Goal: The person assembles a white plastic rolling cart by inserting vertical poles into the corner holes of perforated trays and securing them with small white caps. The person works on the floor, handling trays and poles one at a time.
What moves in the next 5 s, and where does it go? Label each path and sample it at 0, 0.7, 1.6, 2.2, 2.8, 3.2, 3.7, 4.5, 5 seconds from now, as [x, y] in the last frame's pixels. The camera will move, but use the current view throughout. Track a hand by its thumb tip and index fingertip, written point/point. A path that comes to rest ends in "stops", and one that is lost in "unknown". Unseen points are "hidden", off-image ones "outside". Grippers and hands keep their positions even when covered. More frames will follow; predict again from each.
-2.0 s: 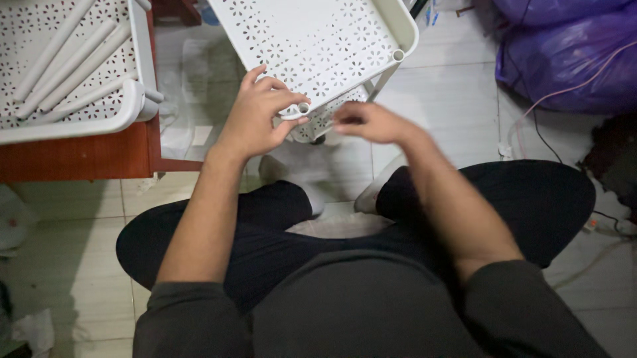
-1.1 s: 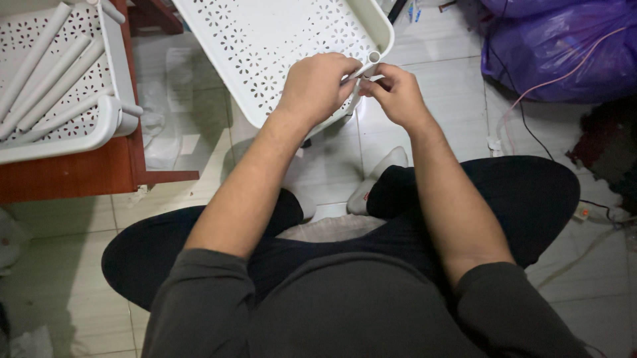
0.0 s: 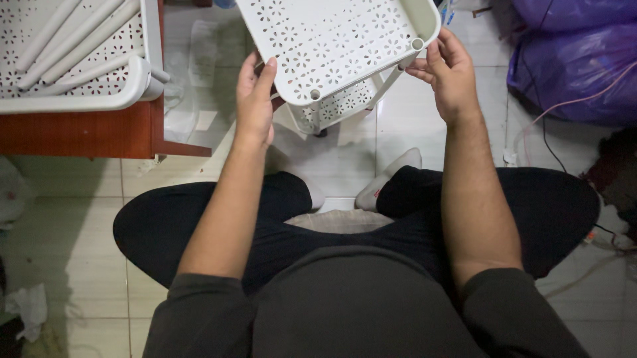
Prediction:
white plastic rolling cart with perforated trays: [336, 45] [333, 45] [340, 65] [314, 70] [302, 72] [307, 70] [324, 71] [331, 74] [376, 82]
left hand: [271, 62]/[264, 49] [264, 81]/[264, 73] [314, 124]/[321, 130] [282, 124]/[286, 123] [313, 144]/[327, 145] [288, 133]/[300, 132] [296, 125]/[288, 121] [336, 118]/[320, 106] [317, 122]/[317, 117]
right hand: [432, 43]/[427, 26] [418, 65]/[415, 57] [378, 94]/[377, 84] [337, 146]/[336, 141] [372, 107]/[362, 86] [365, 119]/[348, 97] [358, 144]/[348, 135] [380, 113]/[375, 99] [370, 125]/[371, 105]

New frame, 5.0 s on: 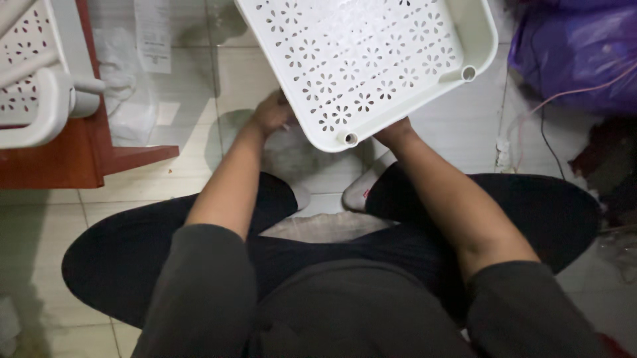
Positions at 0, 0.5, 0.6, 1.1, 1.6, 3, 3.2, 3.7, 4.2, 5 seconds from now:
white plastic rolling cart with perforated trays: [363, 60] [374, 48] [377, 44] [379, 24] [383, 5] [388, 20] [385, 20] [390, 26] [393, 29] [393, 34]
left hand: [294, 107]/[294, 99] [295, 108]/[297, 105] [291, 104]/[293, 98] [266, 80]/[263, 61] [302, 91]/[303, 52] [323, 98]/[329, 73] [323, 100]/[329, 74] [328, 104]/[330, 78] [297, 92]/[306, 87] [298, 89]/[311, 86]
right hand: [356, 114]/[358, 89] [351, 111]/[347, 94] [350, 108]/[348, 98] [333, 106]/[334, 79] [303, 89]/[309, 58] [300, 95]/[302, 62] [298, 88]/[298, 57] [308, 76]/[303, 58] [301, 81]/[302, 59] [303, 82]/[303, 62]

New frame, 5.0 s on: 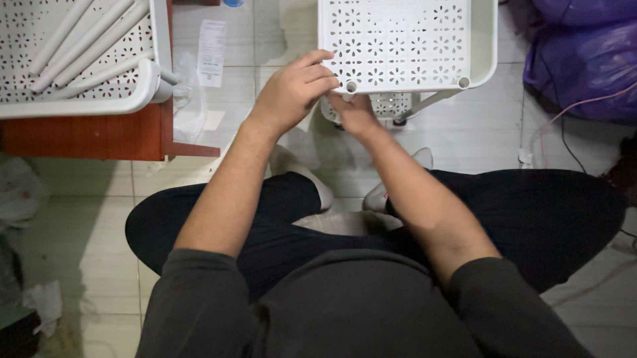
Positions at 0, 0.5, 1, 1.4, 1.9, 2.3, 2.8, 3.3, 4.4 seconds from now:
left hand: [324, 87]/[335, 83] [327, 88]/[337, 82] [327, 88]/[336, 82] [328, 89]/[337, 83] [328, 88]/[337, 82] [329, 89]/[338, 83] [330, 87]/[338, 81] [331, 86]/[339, 80] [424, 92]/[430, 75]
right hand: [330, 93]/[331, 76] [333, 91]/[336, 77] [335, 89]/[336, 79] [335, 97]/[335, 88] [337, 90]/[336, 82] [348, 103]/[342, 97] [342, 103]/[346, 99] [339, 107]/[345, 97] [426, 96]/[425, 85]

